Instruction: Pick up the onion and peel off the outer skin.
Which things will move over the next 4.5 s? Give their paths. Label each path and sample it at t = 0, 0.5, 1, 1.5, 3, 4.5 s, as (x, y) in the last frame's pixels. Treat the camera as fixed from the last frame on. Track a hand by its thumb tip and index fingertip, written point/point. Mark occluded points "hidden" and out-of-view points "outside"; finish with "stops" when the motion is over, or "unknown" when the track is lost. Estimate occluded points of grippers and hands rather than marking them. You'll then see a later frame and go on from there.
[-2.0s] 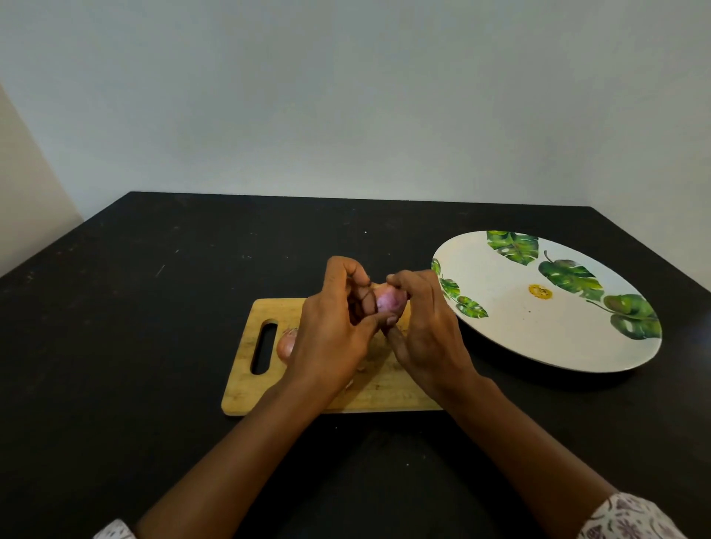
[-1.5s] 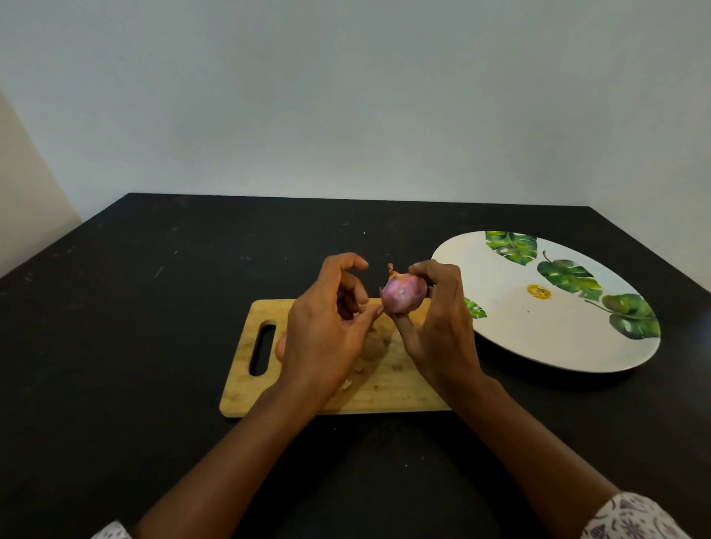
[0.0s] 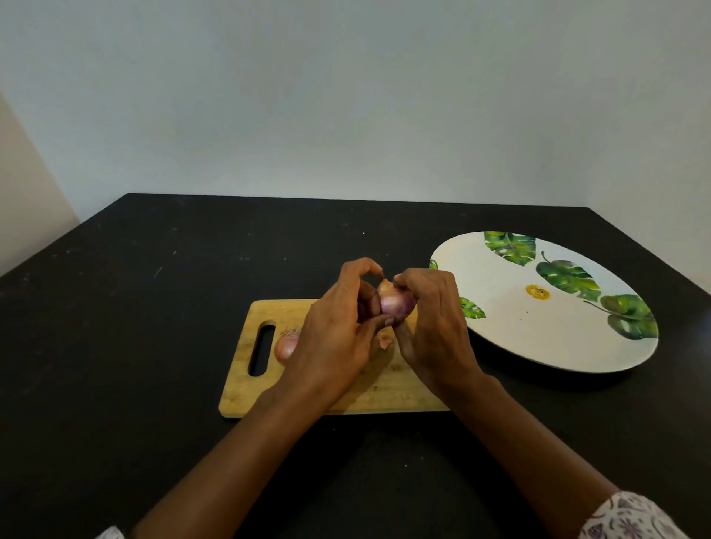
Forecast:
left hand: (394, 317)/(385, 266) (397, 320)/(393, 276) (382, 281)/(343, 216) (387, 287)/(362, 239) (387, 298)/(380, 276) (405, 329)/(376, 253)
right hand: (380, 314)/(398, 276) (377, 318)/(392, 278) (380, 308)/(404, 266) (365, 318)/(399, 272) (375, 311)/(401, 274) (381, 310)/(399, 279)

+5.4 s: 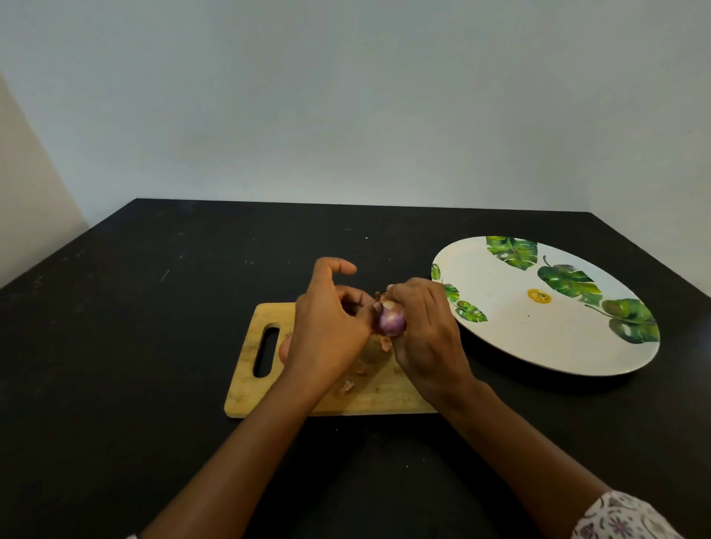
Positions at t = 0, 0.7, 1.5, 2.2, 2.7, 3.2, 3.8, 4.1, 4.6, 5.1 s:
small purple onion: (390, 318) (392, 316) (398, 304) (421, 293) (401, 305) (402, 308) (398, 312) (397, 312) (400, 306) (400, 306)
left hand: (380, 302)/(357, 261) (387, 309)/(385, 300) (395, 306)/(400, 304) (386, 300)/(389, 293) (412, 321)/(396, 279) (400, 323)/(396, 273) (399, 331)/(406, 282) (399, 332)/(412, 283) (397, 324)/(391, 264) (387, 313)/(393, 276)
right hand: (383, 314)/(388, 288) (373, 325)/(384, 284) (375, 308)/(399, 280) (391, 306)/(430, 272) (381, 324)/(400, 284) (381, 331)/(393, 287) (382, 337)/(387, 292) (379, 337)/(385, 291) (378, 325)/(394, 288) (378, 324)/(391, 288)

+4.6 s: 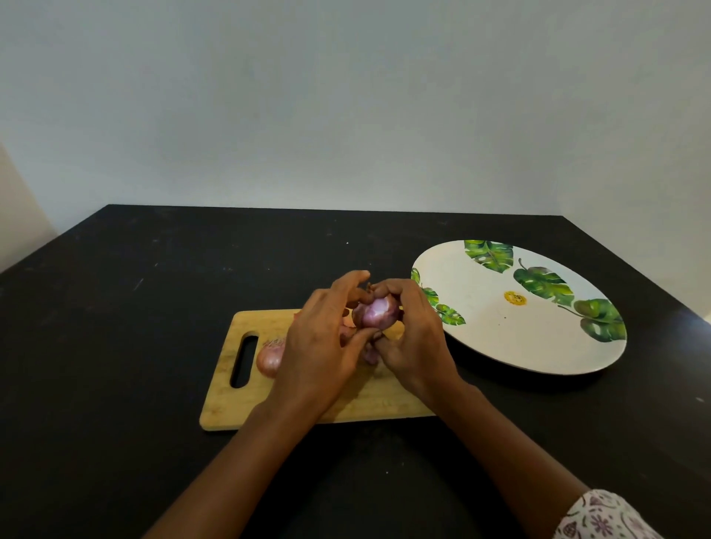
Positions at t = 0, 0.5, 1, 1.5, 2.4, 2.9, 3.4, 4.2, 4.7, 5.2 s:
small purple onion: (379, 311) (378, 312) (391, 297) (394, 296) (429, 278) (377, 305) (396, 293) (370, 307) (374, 319) (380, 326)
left hand: (376, 330)/(369, 270) (366, 319)/(370, 283) (367, 326)/(379, 316) (374, 321)/(391, 310) (362, 311)/(369, 307) (372, 311)/(353, 263) (337, 294)/(335, 270) (373, 320)/(362, 289) (377, 331)/(373, 293) (387, 330)/(383, 300)
right hand: (358, 331)/(373, 294) (358, 330)/(370, 294) (368, 310)/(397, 283) (380, 303)/(397, 268) (446, 262)/(429, 264) (387, 286)/(373, 291) (407, 272)/(393, 283) (381, 295)/(375, 288) (374, 301)/(368, 290) (378, 297)/(364, 299)

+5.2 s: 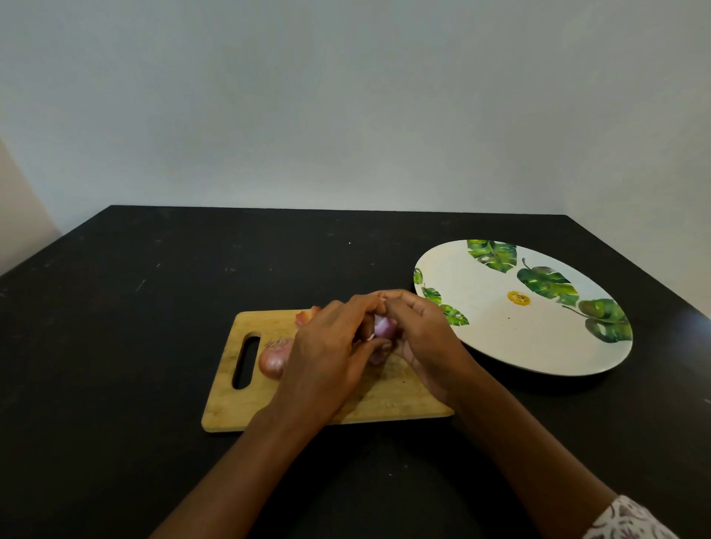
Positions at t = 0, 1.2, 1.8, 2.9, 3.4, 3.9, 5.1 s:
small purple onion: (382, 327) (384, 313) (396, 304) (373, 322) (389, 297) (391, 299) (377, 326)
left hand: (389, 331)/(385, 301) (388, 332)/(377, 294) (360, 314)/(361, 309) (371, 324)/(380, 303) (351, 309)/(358, 293) (345, 313)/(349, 295) (374, 332)/(379, 312)
right hand: (381, 297)/(366, 299) (396, 299)/(374, 306) (407, 289)/(393, 289) (376, 303)/(367, 298) (402, 281)/(392, 286) (400, 285)/(394, 287) (372, 303)/(370, 296)

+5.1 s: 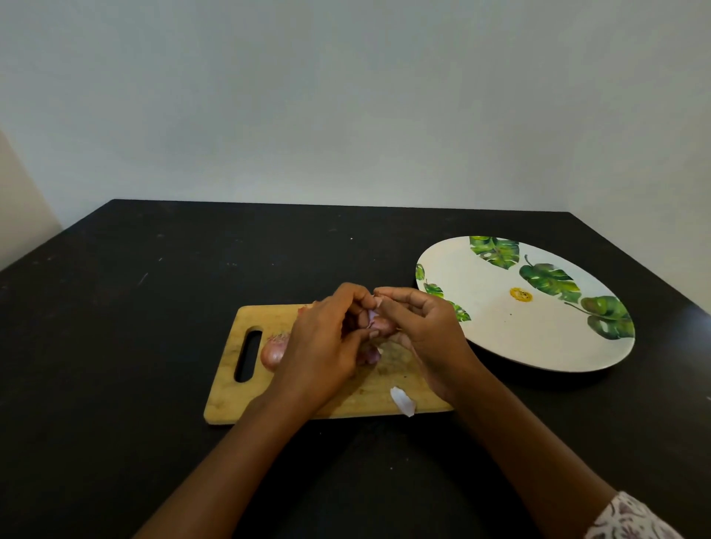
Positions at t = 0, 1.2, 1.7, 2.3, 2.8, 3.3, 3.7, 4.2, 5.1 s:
small purple onion: (379, 321) (388, 302) (377, 321) (376, 322) (388, 301) (398, 296) (383, 305) (373, 309) (369, 308)
left hand: (376, 326)/(381, 307) (354, 317)/(358, 310) (373, 322)/(371, 291) (374, 329)/(382, 302) (353, 309)/(363, 291) (352, 317)/(353, 310) (364, 317)/(359, 292) (367, 311)/(363, 281) (364, 308)/(355, 276)
right hand: (375, 298)/(373, 291) (397, 285)/(392, 286) (375, 298)/(376, 294) (371, 307)/(378, 296) (398, 281)/(385, 288) (408, 281)/(394, 278) (394, 303)/(380, 292) (373, 324)/(366, 291) (361, 325)/(368, 284)

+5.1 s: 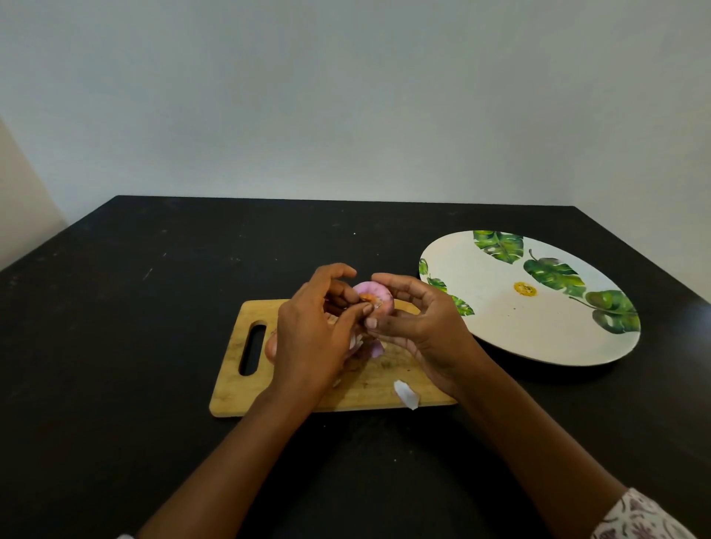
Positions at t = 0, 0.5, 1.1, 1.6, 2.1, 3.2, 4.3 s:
left hand: (367, 301)/(358, 269) (354, 295)/(360, 277) (365, 304)/(362, 275) (376, 320)/(374, 273) (378, 320)/(365, 261) (380, 324)/(370, 276) (363, 313)/(369, 284)
right hand: (364, 318)/(372, 278) (371, 309)/(369, 284) (384, 294)/(377, 276) (379, 303)/(367, 285) (382, 296)/(367, 285) (376, 309)/(369, 285) (382, 287)/(364, 290)

